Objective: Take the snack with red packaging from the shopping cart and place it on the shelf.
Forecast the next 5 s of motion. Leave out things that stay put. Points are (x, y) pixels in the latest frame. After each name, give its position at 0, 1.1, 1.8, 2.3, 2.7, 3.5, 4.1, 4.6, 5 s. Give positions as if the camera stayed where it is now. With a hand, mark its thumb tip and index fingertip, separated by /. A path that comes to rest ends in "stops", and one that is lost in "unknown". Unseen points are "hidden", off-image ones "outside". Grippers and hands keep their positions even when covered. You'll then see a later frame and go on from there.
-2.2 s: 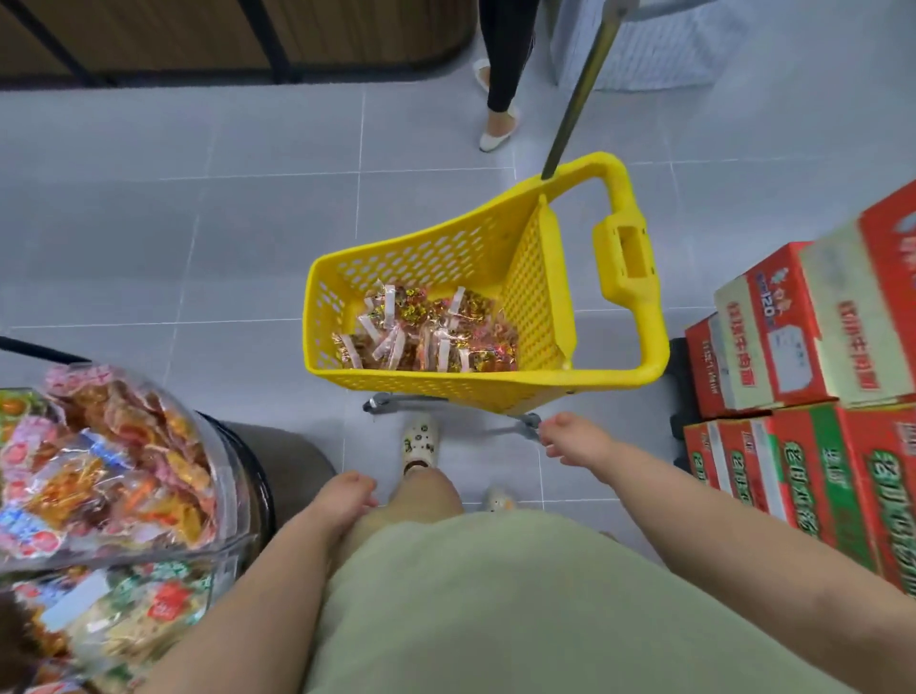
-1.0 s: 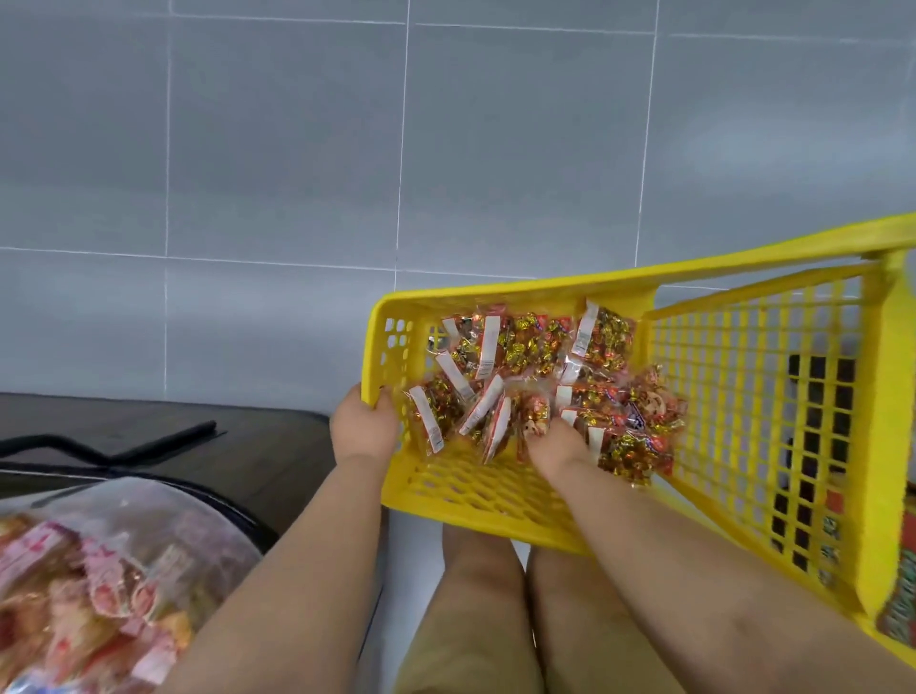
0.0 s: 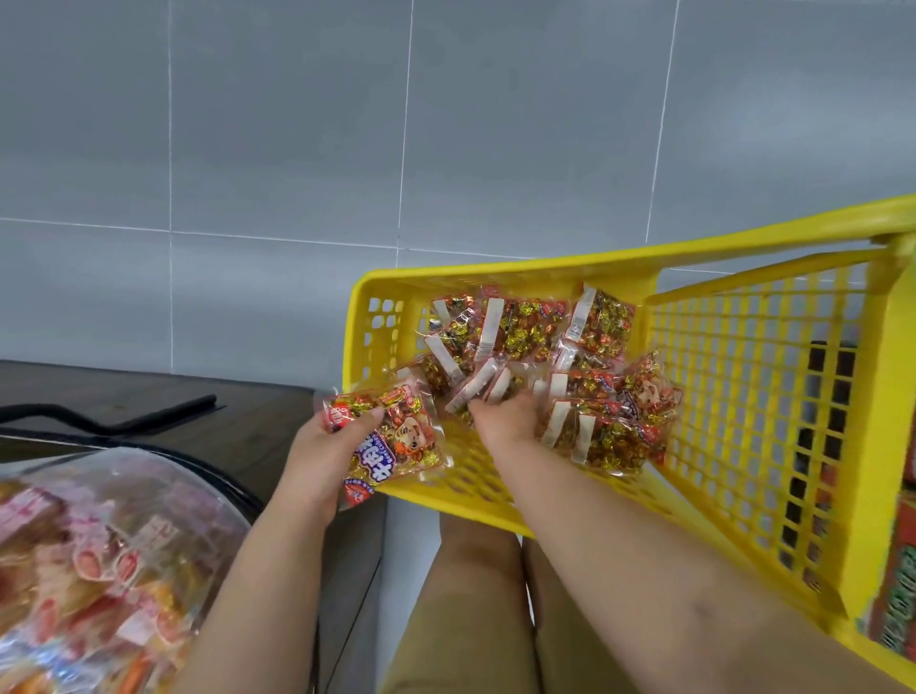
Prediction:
red beef snack packet: (386, 436) (400, 437) (365, 470) outside outside outside outside outside outside
red beef snack packet: (501, 389) (407, 435) (368, 471) outside outside outside outside outside outside
red beef snack packet: (474, 386) (490, 393) (517, 401) (351, 675) outside outside outside outside outside
left hand: (381, 410)/(377, 407) (409, 419)/(388, 398) (367, 444)/(347, 437) outside/(232, 671) outside outside outside outside outside
right hand: (469, 400)/(510, 390) (504, 377)/(513, 370) (504, 412)/(524, 393) outside/(305, 671) outside outside outside outside outside

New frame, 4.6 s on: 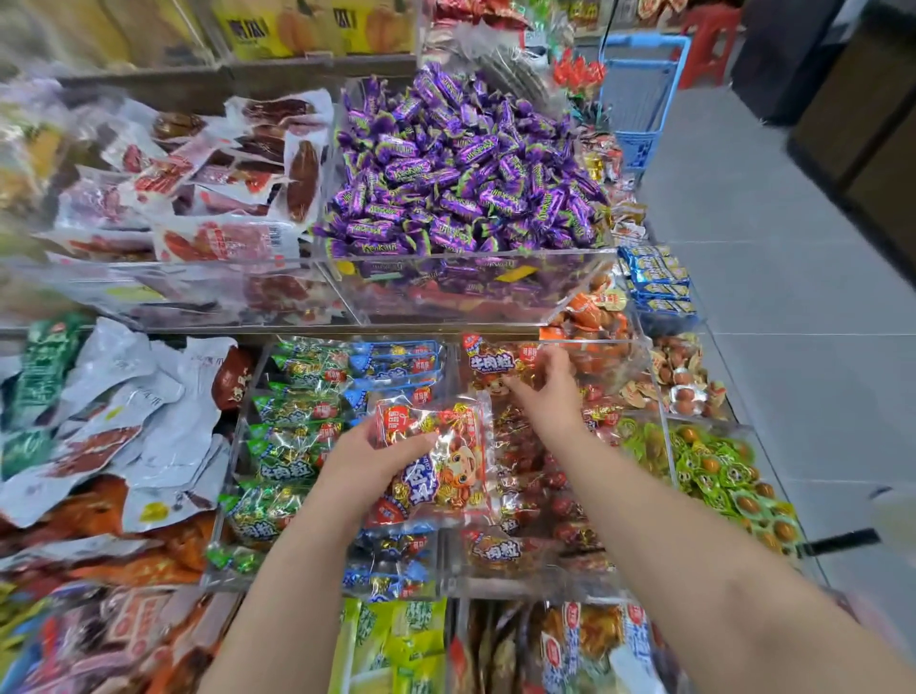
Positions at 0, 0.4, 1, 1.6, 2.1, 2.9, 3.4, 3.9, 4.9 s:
red beef snack packet: (428, 461) (432, 459) (437, 480) (412, 480) (437, 472) (504, 387) (505, 407) (499, 408) (519, 443)
red beef snack packet: (434, 459) (438, 457) (508, 458) (504, 384) (509, 388) (498, 372) stops
left hand: (448, 432)/(398, 410) (450, 431)/(405, 412) (475, 418)/(422, 404) (410, 420)/(396, 421) (422, 450)/(432, 436) (465, 456)/(413, 372) (465, 459)/(414, 372) (464, 458)/(413, 373) outside
right hand: (505, 375)/(532, 352) (519, 377)/(554, 356) (518, 446)/(525, 431) (502, 408)/(547, 402) (545, 396)/(558, 379) (516, 402)/(539, 388) (482, 434)/(565, 372) (483, 436)/(565, 366) outside

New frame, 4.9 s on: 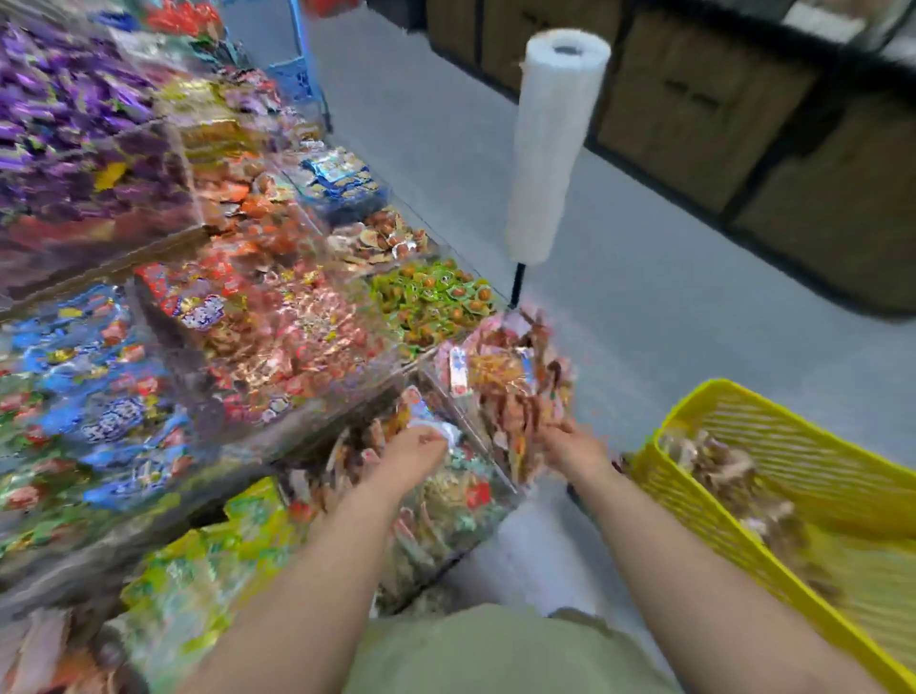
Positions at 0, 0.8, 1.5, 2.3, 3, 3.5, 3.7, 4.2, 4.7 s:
red beef snack packet: hidden (744, 486) (744, 486) (713, 490) (733, 467) (684, 436) (681, 441) (674, 445) (670, 442)
red beef snack packet: hidden (707, 465) (707, 465) (707, 465) (707, 465) (707, 465) (707, 465) (697, 482) (775, 455)
left hand: (444, 450)/(449, 461) (641, 543)/(654, 551) (693, 407)/(670, 396) (674, 405)/(677, 413) (735, 453)/(742, 444) (687, 431)/(692, 415) (685, 436)/(688, 421) (678, 439)/(679, 424) (677, 437)/(678, 422)
right hand: (542, 439)/(536, 441) (876, 633)/(890, 640) (810, 526)/(810, 519) (723, 499)/(733, 485) (761, 458)/(734, 473) (714, 483)/(727, 488) (713, 492)/(730, 486) (682, 485)/(691, 487) (760, 470)/(764, 467)

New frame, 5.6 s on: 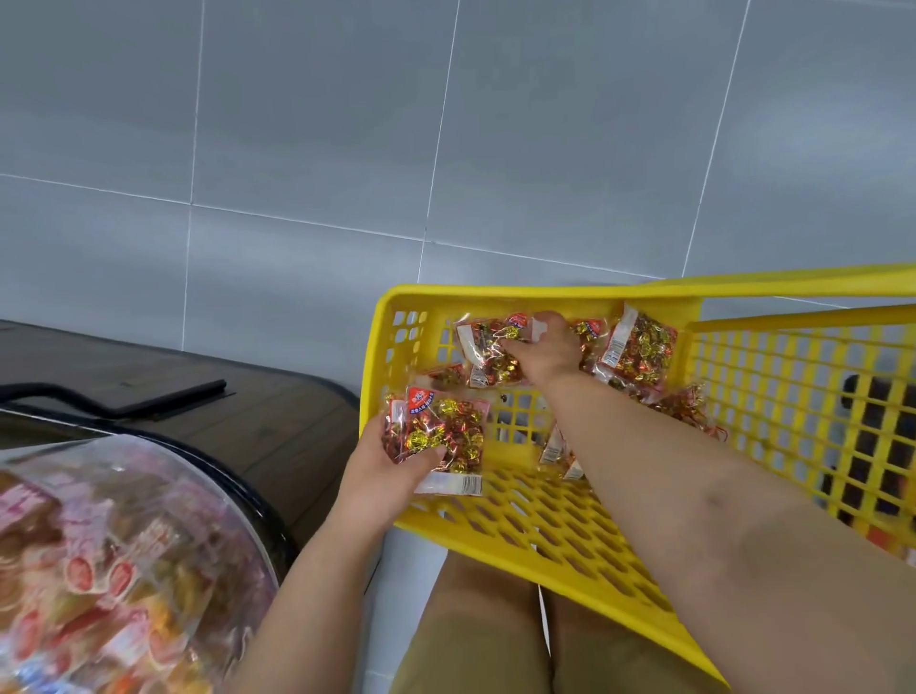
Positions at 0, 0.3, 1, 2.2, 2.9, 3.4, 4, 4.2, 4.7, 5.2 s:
red beef snack packet: (418, 431) (407, 441) (253, 653) outside outside outside outside outside outside outside
red beef snack packet: (445, 441) (429, 464) outside outside hidden outside outside outside outside outside
red beef snack packet: (497, 348) (489, 361) (491, 505) hidden hidden hidden outside outside hidden hidden
left hand: (444, 446)/(418, 410) (435, 456)/(410, 424) (303, 641)/(273, 632) outside outside outside outside outside outside outside
right hand: (501, 335)/(531, 318) (522, 342)/(519, 351) (543, 419)/(524, 420) outside outside outside outside outside outside outside

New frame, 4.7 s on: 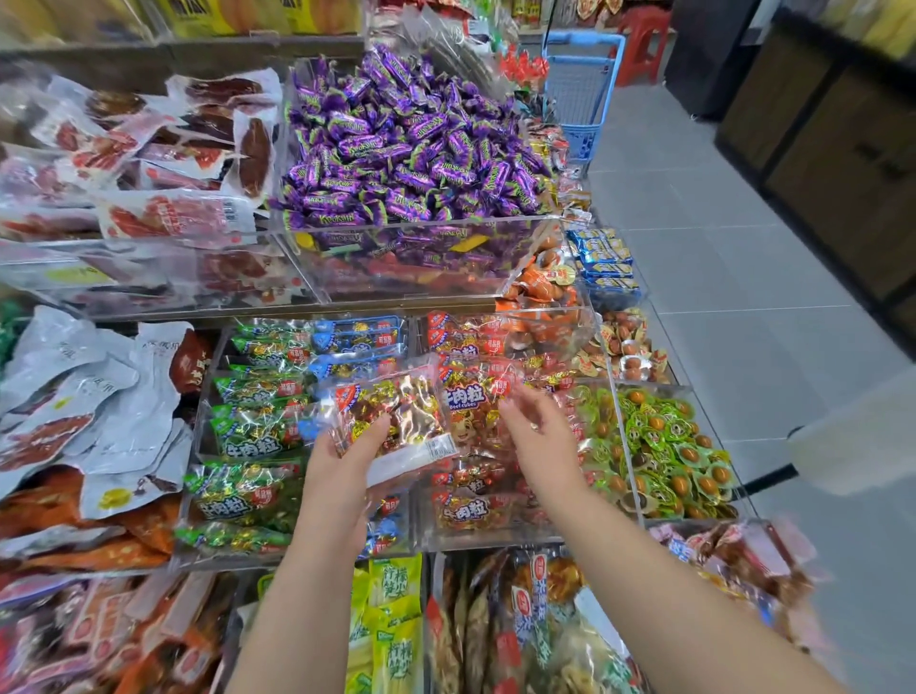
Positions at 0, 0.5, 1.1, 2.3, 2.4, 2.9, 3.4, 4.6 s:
red beef snack packet: (375, 419) (377, 434) (353, 443) (374, 432) (376, 431) (458, 462) (492, 441) (463, 411)
red beef snack packet: (394, 424) (529, 418) (484, 414) (464, 417) (464, 416) (459, 394) stops
left hand: (383, 415)/(337, 415) (368, 413)/(331, 405) (333, 421)/(313, 408) (355, 410)/(323, 405) (356, 406)/(322, 404) (425, 436)/(440, 449) (408, 428)/(417, 447) (431, 445)/(370, 384)
right hand: (495, 402)/(509, 384) (531, 412)/(550, 416) (460, 448)/(531, 384) (440, 400)/(512, 341) (451, 401)/(522, 345) (491, 488)/(486, 391) (503, 443)/(512, 426) (452, 443)/(511, 362)

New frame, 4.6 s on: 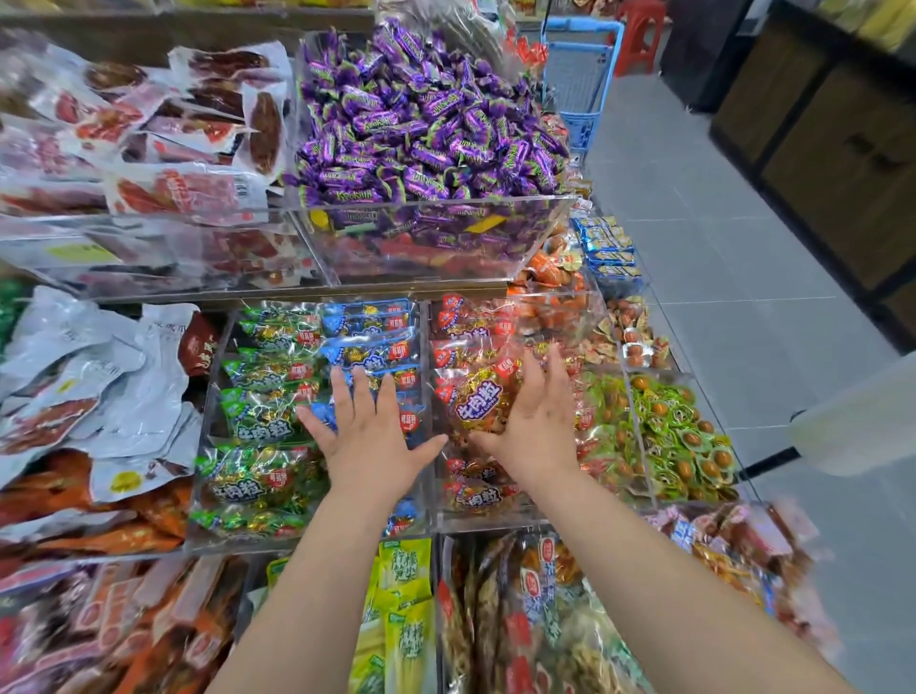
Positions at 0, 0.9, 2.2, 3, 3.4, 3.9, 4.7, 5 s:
red beef snack packet: (479, 393) (472, 410) (502, 449) hidden hidden hidden hidden hidden
left hand: (445, 428)/(382, 368) (451, 426)/(386, 351) (647, 612)/(646, 616) outside outside outside outside outside
right hand: (465, 426)/(526, 345) (438, 451)/(496, 372) (731, 619)/(737, 608) outside outside outside outside outside

